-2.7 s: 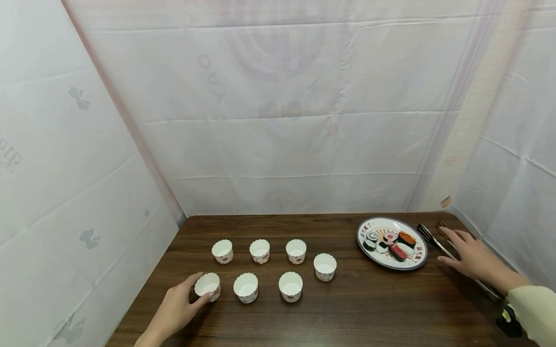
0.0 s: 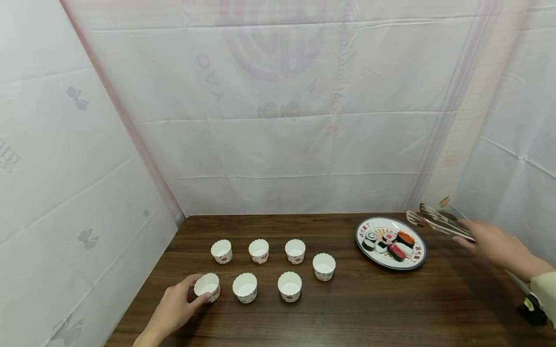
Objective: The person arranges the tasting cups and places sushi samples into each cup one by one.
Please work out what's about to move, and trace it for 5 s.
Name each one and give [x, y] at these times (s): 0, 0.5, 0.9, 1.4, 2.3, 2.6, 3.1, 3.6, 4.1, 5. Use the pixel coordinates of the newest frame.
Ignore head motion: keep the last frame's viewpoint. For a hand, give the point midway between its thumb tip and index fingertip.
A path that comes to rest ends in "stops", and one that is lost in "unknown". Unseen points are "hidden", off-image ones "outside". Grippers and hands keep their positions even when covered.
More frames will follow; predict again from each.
metal tongs: [453, 229] [430, 229] [418, 235] [413, 236] [410, 236] [409, 236] [408, 233] [409, 228] [399, 221] [355, 220]
sushi roll with swirl top: [370, 238] [370, 238] [370, 238] [370, 238] [370, 238] [374, 236] [373, 234] [372, 227] [365, 221] [323, 223]
right hand: [453, 231] [422, 232] [411, 239] [407, 241] [403, 243] [403, 242] [403, 238] [403, 230] [394, 225] [352, 223]

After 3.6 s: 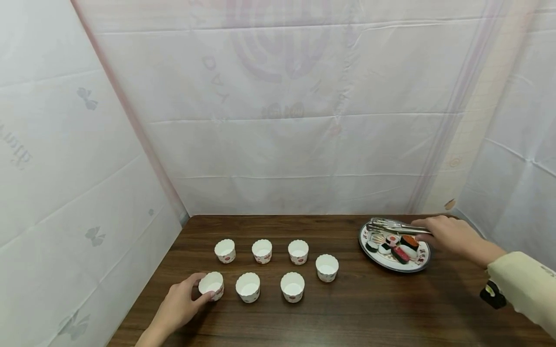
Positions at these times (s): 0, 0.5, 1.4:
metal tongs: [413, 229] [403, 222] [359, 221]
sushi roll with swirl top: [375, 228] [369, 223] [326, 224]
right hand: [407, 232] [398, 226] [356, 223]

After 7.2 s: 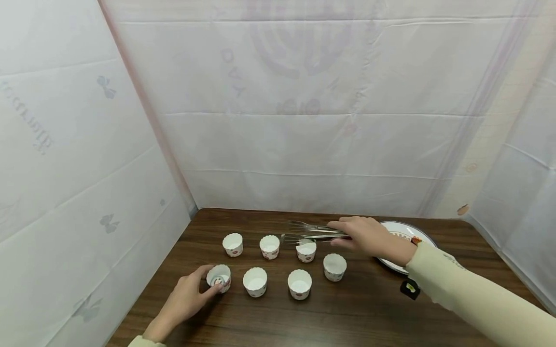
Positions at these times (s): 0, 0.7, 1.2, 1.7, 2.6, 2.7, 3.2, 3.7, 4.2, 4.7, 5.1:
metal tongs: [328, 232] [374, 233] [392, 237] [408, 241] [422, 246] stops
left hand: [210, 277] [212, 271] [231, 271] [245, 276] [246, 280] stops
right hand: [323, 236] [370, 236] [386, 239] [402, 244] [416, 250] stops

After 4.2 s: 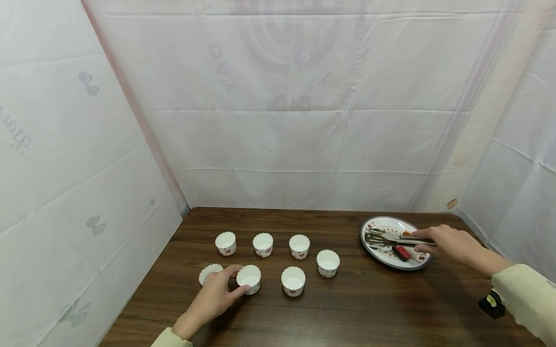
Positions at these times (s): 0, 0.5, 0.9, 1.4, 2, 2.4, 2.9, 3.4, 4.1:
metal tongs: [414, 241] [414, 240] [414, 239] [415, 232] [407, 227] [397, 224] [379, 221] [356, 221] [333, 227]
sushi roll with white top: [375, 239] [376, 239] [376, 238] [377, 232] [369, 227] [359, 225] [341, 224] [322, 226] [298, 234]
right hand: [407, 245] [407, 245] [407, 244] [407, 235] [401, 229] [392, 226] [373, 223] [355, 224] [326, 230]

